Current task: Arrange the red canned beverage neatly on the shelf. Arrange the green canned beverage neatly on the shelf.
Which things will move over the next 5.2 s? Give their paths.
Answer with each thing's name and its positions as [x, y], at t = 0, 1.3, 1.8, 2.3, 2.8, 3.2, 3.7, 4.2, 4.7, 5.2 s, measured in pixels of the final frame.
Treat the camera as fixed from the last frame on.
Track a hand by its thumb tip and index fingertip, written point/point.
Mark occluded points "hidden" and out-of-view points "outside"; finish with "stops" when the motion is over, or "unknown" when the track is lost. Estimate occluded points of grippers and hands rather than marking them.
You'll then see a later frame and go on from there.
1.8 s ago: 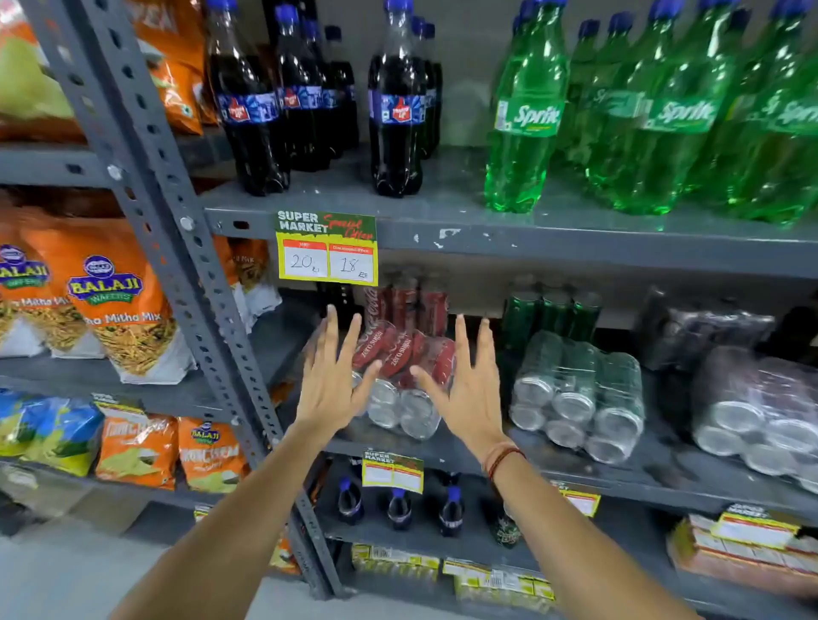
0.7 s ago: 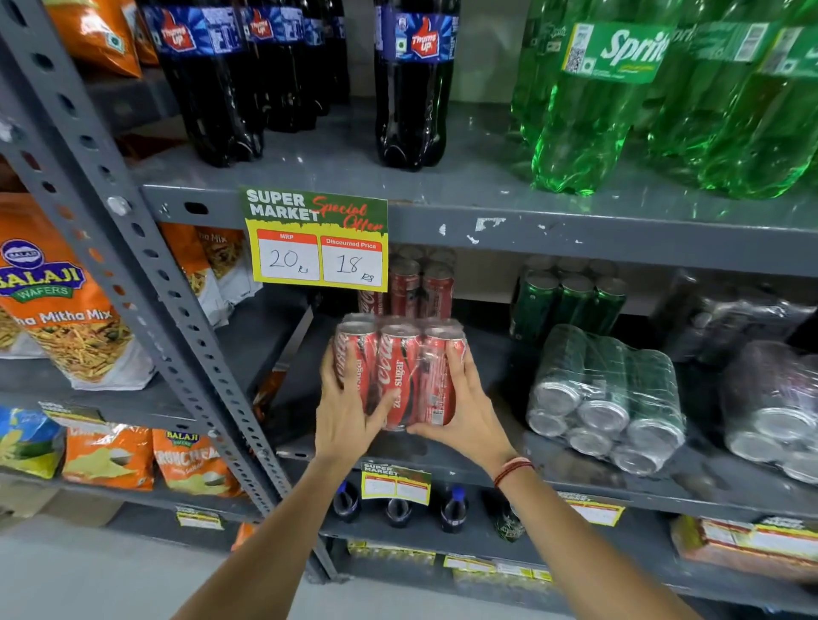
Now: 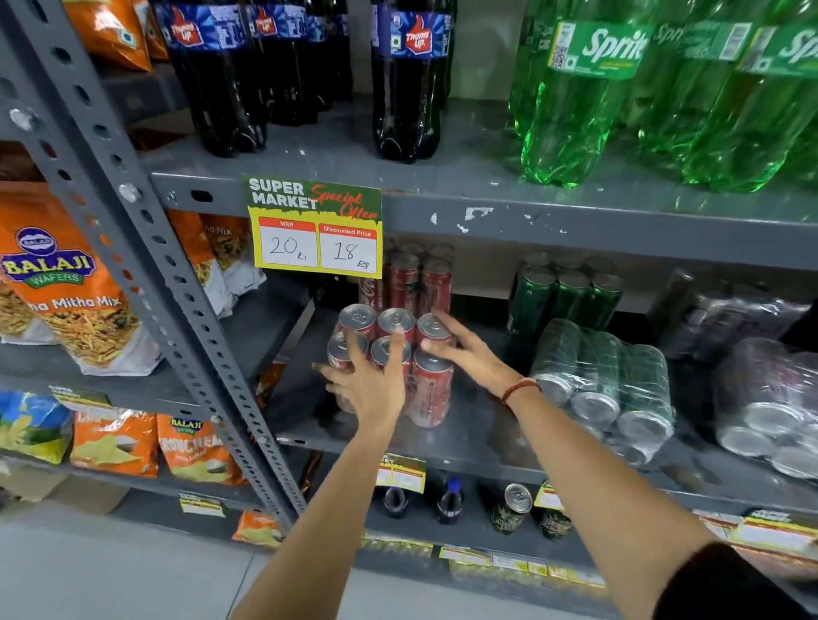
red Coca-Cola can six-pack: [392, 364] [395, 355] [393, 353] [347, 353] stops
green can six-pack: [601, 389] [601, 389] [601, 389] [598, 390] [595, 391] [608, 411] [590, 385] [587, 381] [615, 380] [586, 377]
left hand: [403, 332]/[350, 323] [394, 388]/[356, 326] [355, 384]/[363, 309] [600, 369]/[558, 322] [605, 388]/[550, 333] [616, 449]/[554, 379] [578, 430]/[544, 367] [617, 353]/[547, 329] [623, 346]/[578, 321] [601, 403]/[570, 340]
right hand: [418, 343]/[429, 308] [401, 335]/[420, 304] [416, 344]/[449, 319] [620, 376]/[672, 362] [624, 393]/[650, 346] [643, 438]/[683, 357] [619, 432]/[655, 368] [634, 373]/[630, 342] [676, 361]/[681, 337] [625, 358]/[642, 338]

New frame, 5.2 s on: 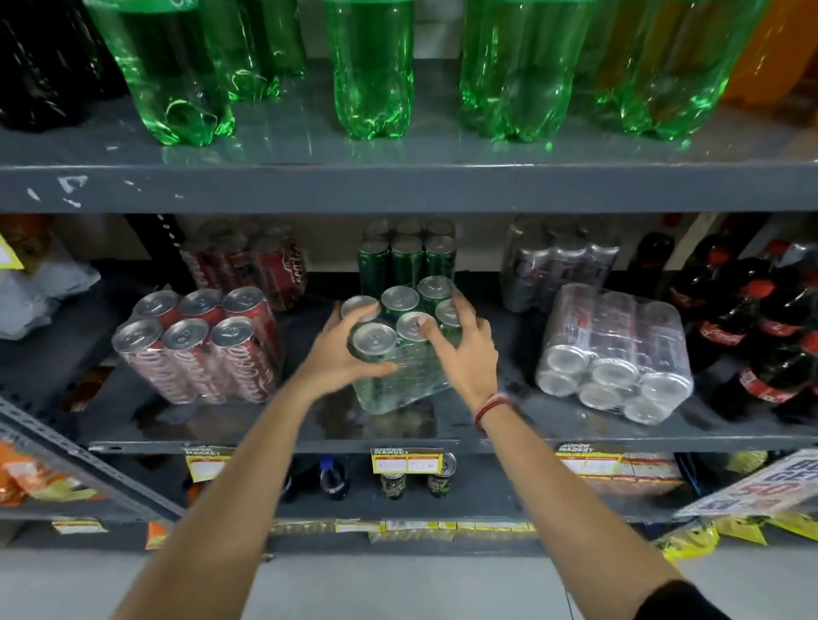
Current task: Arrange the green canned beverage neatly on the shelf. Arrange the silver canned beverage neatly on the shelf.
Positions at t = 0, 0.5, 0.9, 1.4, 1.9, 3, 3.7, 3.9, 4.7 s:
silver can six-pack: [613, 353] [613, 353] [613, 353] [601, 352] [596, 355] [593, 349] [588, 335] [589, 335] [603, 372]
left hand: [399, 367]/[380, 308] [389, 365]/[368, 298] [594, 337]/[557, 271] [630, 351]/[583, 291] [593, 411]/[556, 331] [601, 295]/[589, 279] [592, 359]/[566, 289] [587, 362]/[565, 289] [590, 398]/[578, 319]
right hand: [423, 320]/[452, 297] [455, 326]/[485, 298] [629, 332]/[686, 306] [633, 353]/[678, 317] [618, 399]/[706, 344] [652, 363]/[654, 340] [621, 312]/[641, 285] [621, 312]/[642, 283] [642, 353]/[669, 325]

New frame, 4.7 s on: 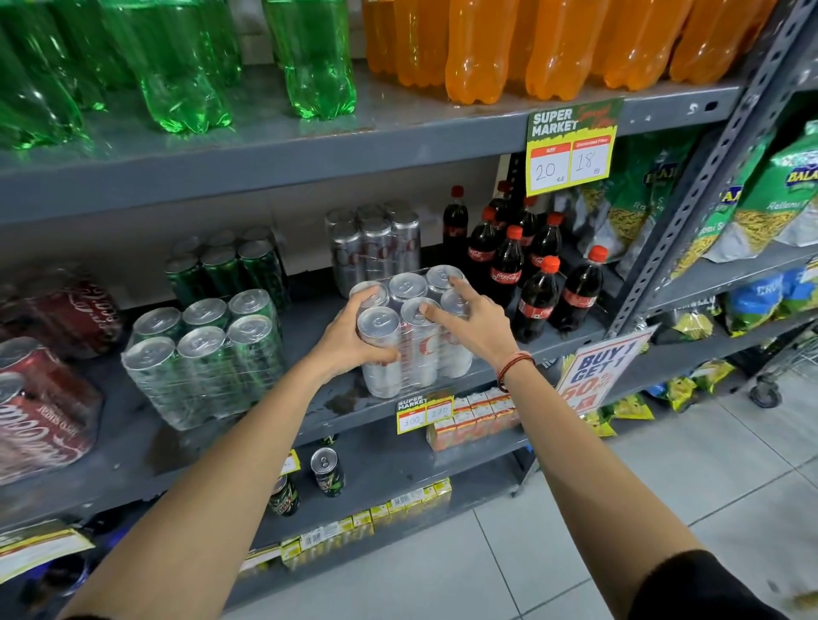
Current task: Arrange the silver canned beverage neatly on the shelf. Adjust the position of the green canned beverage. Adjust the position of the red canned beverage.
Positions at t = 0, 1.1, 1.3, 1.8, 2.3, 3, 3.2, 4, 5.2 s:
red Coca-Cola can six-pack: [36, 407] [36, 407] [36, 407] [36, 407] [36, 407] [36, 407] [36, 407] [86, 396] [75, 418]
green can six-pack: [207, 358] [207, 358] [201, 359] [218, 365] [211, 387] [199, 396] [195, 396] [161, 412] [161, 412]
silver can six-pack: [412, 330] [434, 326] stops
left hand: [398, 354]/[378, 289] [236, 326]/[190, 268] [187, 360]/[120, 306] [216, 389]/[147, 328] [210, 418]/[139, 345] [208, 421]/[135, 348] [204, 423]/[136, 349] outside outside
right hand: [424, 304]/[450, 276] [323, 285]/[358, 253] [210, 373]/[240, 294] [234, 385]/[254, 307] [233, 409]/[254, 325] [235, 412]/[252, 329] [234, 412]/[252, 329] outside/[2, 364] outside

